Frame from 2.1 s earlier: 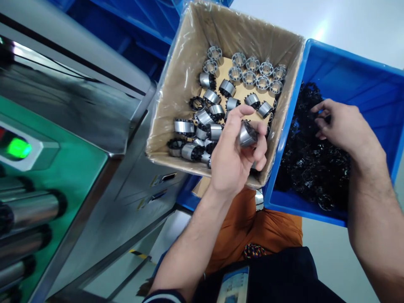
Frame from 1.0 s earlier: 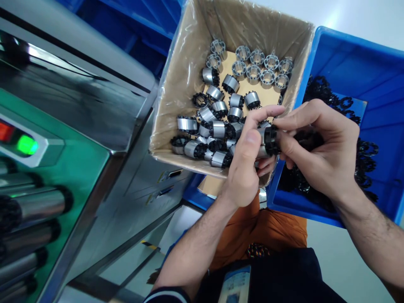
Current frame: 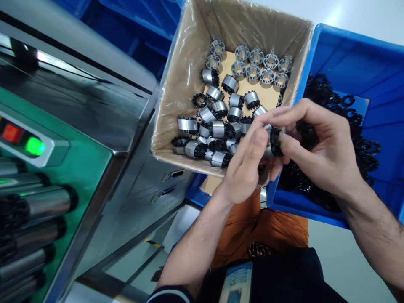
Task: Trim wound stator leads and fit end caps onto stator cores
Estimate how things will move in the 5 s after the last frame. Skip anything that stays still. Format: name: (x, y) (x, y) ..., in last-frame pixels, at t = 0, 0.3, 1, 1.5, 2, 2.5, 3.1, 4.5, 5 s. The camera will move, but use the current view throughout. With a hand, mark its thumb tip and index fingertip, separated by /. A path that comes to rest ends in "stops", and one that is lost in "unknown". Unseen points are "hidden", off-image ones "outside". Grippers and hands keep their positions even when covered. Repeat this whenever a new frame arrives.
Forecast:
silver stator core: (268, 141) (247, 139) (271, 152) (257, 136) (258, 137) (260, 145) (268, 109) stops
silver stator core: (217, 50) (217, 50) (217, 50) (217, 50) (217, 50) (217, 50) hidden (253, 129) (235, 140)
silver stator core: (213, 63) (213, 63) (213, 63) (213, 63) (213, 63) (213, 63) hidden (252, 156) (250, 160)
black plastic end cap: (276, 141) (271, 143) (259, 147) (255, 146) (251, 145) (248, 143) hidden hidden hidden
black plastic end cap: hidden (304, 123) (295, 130) (260, 129) (260, 132) (269, 144) hidden hidden hidden
black plastic end cap: hidden hidden hidden hidden hidden hidden hidden (280, 130) (273, 135)
black plastic end cap: hidden hidden hidden hidden hidden hidden hidden (305, 121) (309, 130)
black plastic end cap: hidden hidden hidden hidden hidden hidden hidden (314, 161) (324, 159)
left hand: (264, 127)/(287, 118) (231, 97)/(253, 126) (305, 153)/(283, 145) (246, 104)/(257, 122) (242, 112)/(260, 121) (292, 156)/(277, 129) (240, 58)/(227, 47) (249, 109)/(264, 127) (272, 137)/(257, 131)
right hand: (272, 136)/(274, 134) (291, 103)/(290, 103) (302, 109)/(278, 118) (260, 157)/(264, 107) (261, 155)/(258, 127) (283, 138)/(285, 104) (290, 146)/(290, 132) (263, 151)/(277, 118) (264, 147)/(279, 128)

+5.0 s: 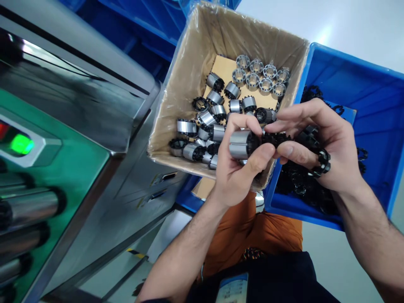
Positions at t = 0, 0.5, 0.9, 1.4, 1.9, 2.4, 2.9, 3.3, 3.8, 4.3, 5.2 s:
silver stator core: (241, 144) (249, 144) (245, 143) (255, 145) (240, 148) (234, 144) (244, 136) (255, 142) (259, 143) (245, 146) hidden
silver stator core: (253, 163) (252, 166) (250, 164) hidden hidden hidden hidden hidden hidden hidden (252, 139)
black plastic end cap: (275, 141) (260, 143) (260, 142) (267, 143) (240, 158) (231, 154) (234, 134) (234, 138) (235, 142) (235, 146) hidden
black plastic end cap: (308, 137) hidden hidden hidden (284, 146) (275, 133) (271, 131) (268, 143) (269, 143) (253, 146) hidden
black plastic end cap: hidden hidden hidden hidden hidden (279, 146) (289, 148) (288, 151) (286, 154) (311, 146) (268, 146)
black plastic end cap: (321, 163) (302, 170) (297, 168) (303, 165) (292, 172) (311, 161) (303, 158) (298, 157) (294, 153) (327, 141) (287, 148)
left hand: (275, 142)/(258, 136) (248, 128)/(259, 111) (250, 132)/(264, 107) (253, 134)/(268, 112) (289, 143)/(266, 142) (272, 136)/(260, 139) (242, 121)/(260, 124) (253, 129)/(276, 120) (256, 138)/(273, 125) (263, 154)/(261, 125) (243, 119)/(266, 134)
right hand: (267, 151)/(281, 135) (259, 158)/(270, 157) (259, 170)/(267, 126) (258, 162)/(260, 135) (255, 173)/(279, 125) (271, 159)/(264, 123) (263, 163)/(273, 124) (267, 146)/(261, 128) (268, 149)/(265, 141) (295, 123)/(280, 105) (259, 156)/(266, 135)

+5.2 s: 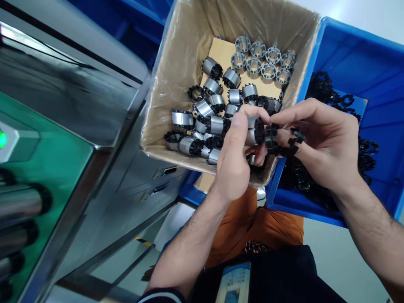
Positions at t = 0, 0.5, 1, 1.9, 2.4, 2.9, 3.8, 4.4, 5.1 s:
silver stator core: (254, 131) (263, 136) (262, 135) (249, 141) (252, 128) (252, 127) (257, 133) (253, 133) (227, 141)
black plastic end cap: (272, 139) (272, 136) (272, 135) hidden hidden hidden hidden (242, 131) hidden
black plastic end cap: (294, 141) (289, 139) (289, 139) (317, 146) (275, 131) (280, 130) (265, 133) (266, 133) hidden
left hand: (243, 107)/(269, 126) (258, 117)/(279, 109) (261, 118)/(278, 111) (250, 102)/(254, 112) (231, 104)/(264, 118) (228, 108)/(264, 117) (252, 116)/(269, 118) (268, 128)/(277, 121) (242, 150)/(249, 129)
right hand: (261, 151)/(270, 126) (256, 142)/(278, 133) (266, 138)/(275, 131) (272, 129)/(306, 123) (261, 150)/(289, 140) (259, 165)/(285, 115) (257, 163)/(263, 132) (259, 158)/(261, 136) (293, 114)/(294, 99)

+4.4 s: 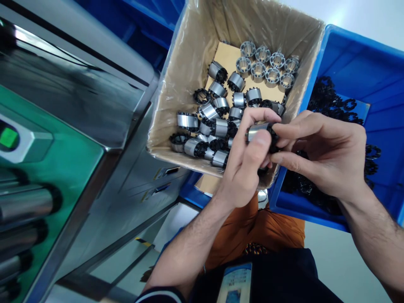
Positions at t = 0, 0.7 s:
silver stator core: (259, 137) (233, 145)
left hand: (275, 134)/(282, 126) (247, 154)/(255, 134)
right hand: (265, 162)/(268, 141) (298, 119)/(300, 105)

